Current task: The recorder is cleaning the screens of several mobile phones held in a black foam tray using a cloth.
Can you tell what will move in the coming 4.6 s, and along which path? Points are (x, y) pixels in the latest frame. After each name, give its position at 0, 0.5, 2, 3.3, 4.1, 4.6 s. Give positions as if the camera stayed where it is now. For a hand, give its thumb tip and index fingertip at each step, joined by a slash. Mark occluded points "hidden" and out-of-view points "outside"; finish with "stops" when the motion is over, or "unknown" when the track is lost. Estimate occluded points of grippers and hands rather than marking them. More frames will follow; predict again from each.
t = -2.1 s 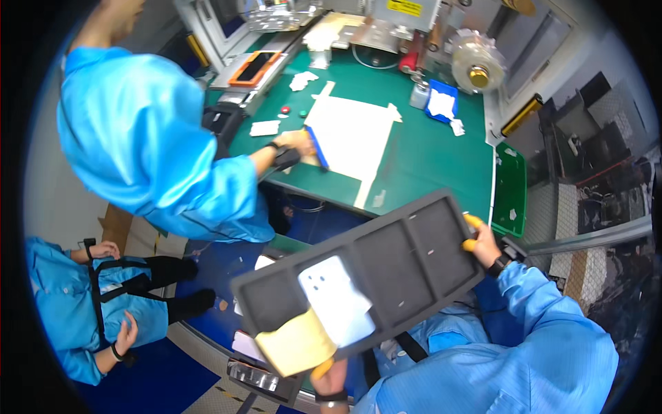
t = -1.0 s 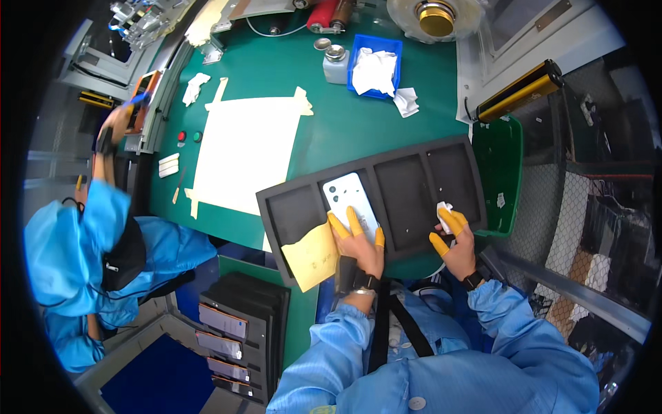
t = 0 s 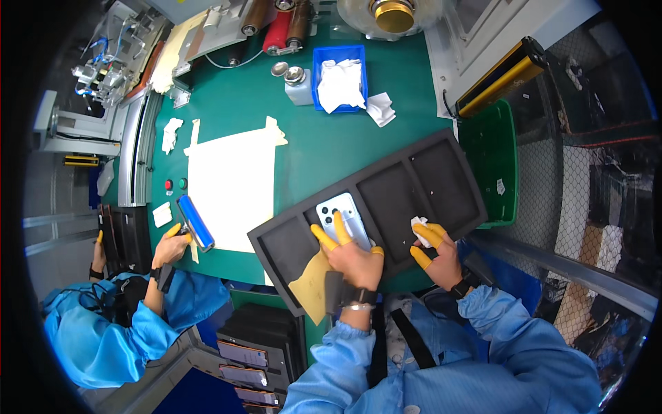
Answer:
light blue smartphone: (343, 223) (341, 228) (332, 216) stops
small white wipe: (420, 230) (364, 183) (522, 154) hidden hidden hidden
small white wipe: hidden hidden hidden (303, 133) (336, 201) (315, 202)
left hand: (372, 247)/(339, 212) (334, 245)/(312, 212) (341, 265)/(315, 246) (354, 266)/(323, 247) (357, 261)/(330, 242) (356, 260)/(328, 239)
right hand: (416, 249)/(416, 228) (360, 210)/(362, 187) (518, 164)/(520, 158) (316, 137)/(311, 129) (351, 200)/(343, 194) (331, 204)/(320, 199)

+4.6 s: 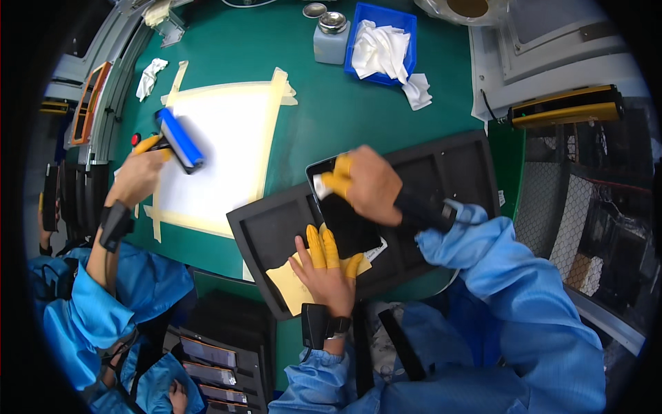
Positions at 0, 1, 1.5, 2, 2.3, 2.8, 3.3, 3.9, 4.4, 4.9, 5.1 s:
black foam tray: (367, 219) (367, 219) (367, 219) (367, 219) (367, 219) (367, 219) (373, 207) (401, 165) stops
light blue smartphone: (343, 209) (343, 209) (343, 209) (343, 209) (343, 209) (343, 209) (351, 195) (393, 153) stops
yellow paper sheet: (302, 279) (302, 279) (302, 279) (302, 279) (302, 279) (302, 279) (311, 256) (318, 179) stops
small white wipe: (322, 185) (316, 217) (348, 180) (318, 216) (353, 264) (373, 224) (488, 194) (497, 173) (268, 352) (189, 341) (190, 345)
left hand: (354, 260)/(326, 232) (362, 266)/(312, 235) (355, 257)/(302, 231) (355, 257)/(314, 231) (347, 264)/(321, 232) (348, 263)/(325, 228) (283, 283)/(267, 266) (276, 204)/(231, 197) (233, 379)/(216, 380) (252, 356)/(234, 361) (253, 350)/(238, 353)
right hand: (341, 191)/(328, 183) (336, 216)/(323, 210) (363, 179)/(351, 178) (338, 225)/(326, 217) (368, 262)/(367, 257) (387, 227)/(379, 224) (488, 197)/(488, 188) (498, 176)/(498, 167) (282, 357)/(269, 351) (192, 341)/(187, 339) (189, 341)/(184, 340)

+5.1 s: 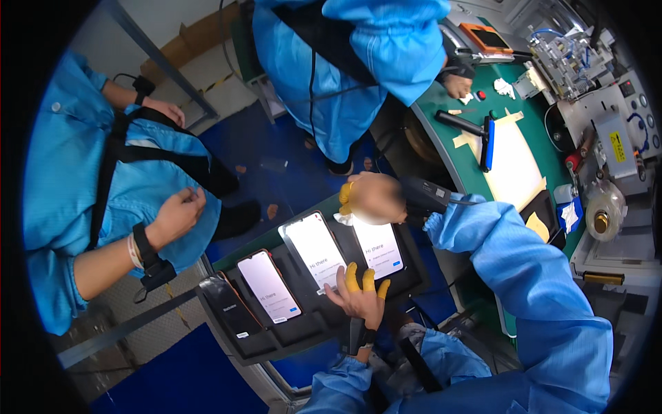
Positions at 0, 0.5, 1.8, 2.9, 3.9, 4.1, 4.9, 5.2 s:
small white wipe: (344, 217) (379, 205) (361, 204) hidden (320, 199) (312, 222) (313, 220) (316, 373)
clear screen film: (314, 252) (314, 252) (314, 252) (314, 252) (314, 252) (314, 252) (323, 248) (324, 322)
left hand: (385, 283)/(370, 273) (388, 281)/(365, 264) (384, 279)/(352, 257) (383, 279)/(361, 251) (323, 274)/(284, 271) (325, 269)/(284, 264) (281, 316)/(247, 311) (250, 336)/(224, 330)
right hand: (353, 214)/(346, 207) (393, 208)/(379, 204) (383, 223)/(376, 217) (413, 268)/(410, 266) (331, 206)/(323, 195) (330, 225)/(319, 218) (331, 226)/(321, 221) (325, 360)/(319, 354)

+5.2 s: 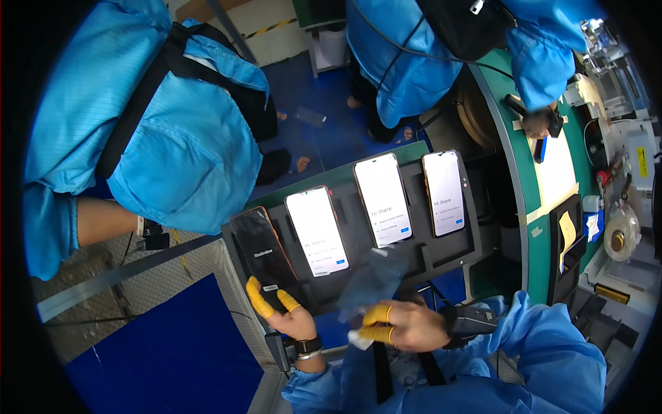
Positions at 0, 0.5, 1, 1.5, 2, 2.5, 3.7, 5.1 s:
small white wipe: (359, 338) (308, 199) (307, 231) (241, 292) (247, 240) (245, 240) (421, 294) (538, 291)
clear screen film: (372, 282) (312, 232) (291, 241) (272, 248) (256, 255) (256, 257) (404, 324) hidden
clear screen film: (317, 232) (315, 233) (315, 240) (283, 248) (256, 255) (256, 257) (403, 321) hidden
left hand: (279, 292)/(250, 283) (314, 281)/(284, 264) (348, 287)/(346, 273) (335, 357)/(339, 348) (282, 277)/(242, 267) (288, 275)/(245, 269) (380, 319)/(381, 317) (432, 336)/(428, 308)
right hand: (370, 324)/(364, 317) (328, 204)/(317, 195) (321, 250)/(309, 232) (260, 296)/(242, 286) (266, 250)/(255, 237) (259, 253)/(251, 240) (426, 305)/(430, 297) (535, 292)/(536, 288)

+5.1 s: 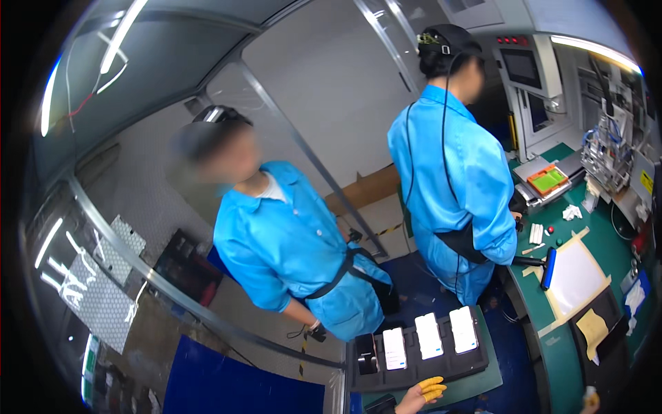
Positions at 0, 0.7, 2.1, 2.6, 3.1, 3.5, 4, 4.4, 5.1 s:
small white wipe: (590, 394) (479, 351) (470, 349) (461, 346) (439, 320) (436, 328) (429, 324) (423, 329) (428, 334)
left hand: (440, 393)/(443, 379) outside/(180, 349) (236, 366)/(213, 318) unknown
right hand: (586, 396)/(588, 392) (482, 357)/(485, 352) (472, 355)/(472, 349) (467, 350)/(466, 344) (451, 325)/(444, 316) (446, 333)/(439, 326) (439, 329)/(438, 326) (434, 331)/(435, 327) (445, 371)/(442, 369)

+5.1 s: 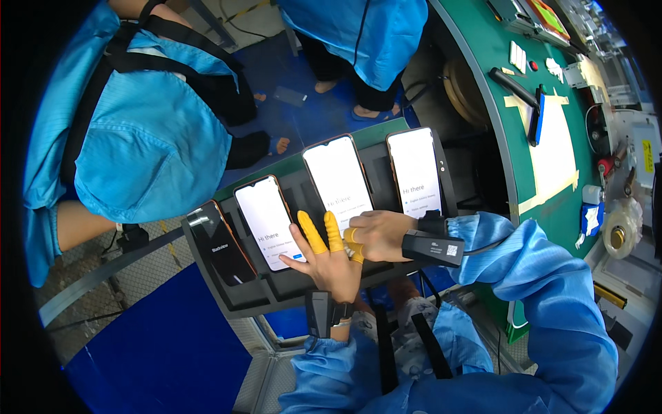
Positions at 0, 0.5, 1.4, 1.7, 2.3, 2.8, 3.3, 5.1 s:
small white wipe: (327, 186) (337, 193) (306, 200) (290, 212) (296, 269) (270, 244) (306, 268) (240, 232)
left hand: (353, 244)/(321, 215) (371, 241)/(322, 216) (350, 255)/(301, 239) (318, 271)/(279, 257) (315, 265)/(283, 255) (312, 262)/(261, 261) (317, 266)/(274, 250) (282, 277)/(238, 275)
right hand: (373, 257)/(365, 251) (361, 194)/(353, 189) (332, 205)/(317, 197) (302, 222)/(293, 212) (307, 263)/(295, 254) (286, 253)/(280, 245) (325, 273)/(324, 268) (258, 246)/(255, 243)

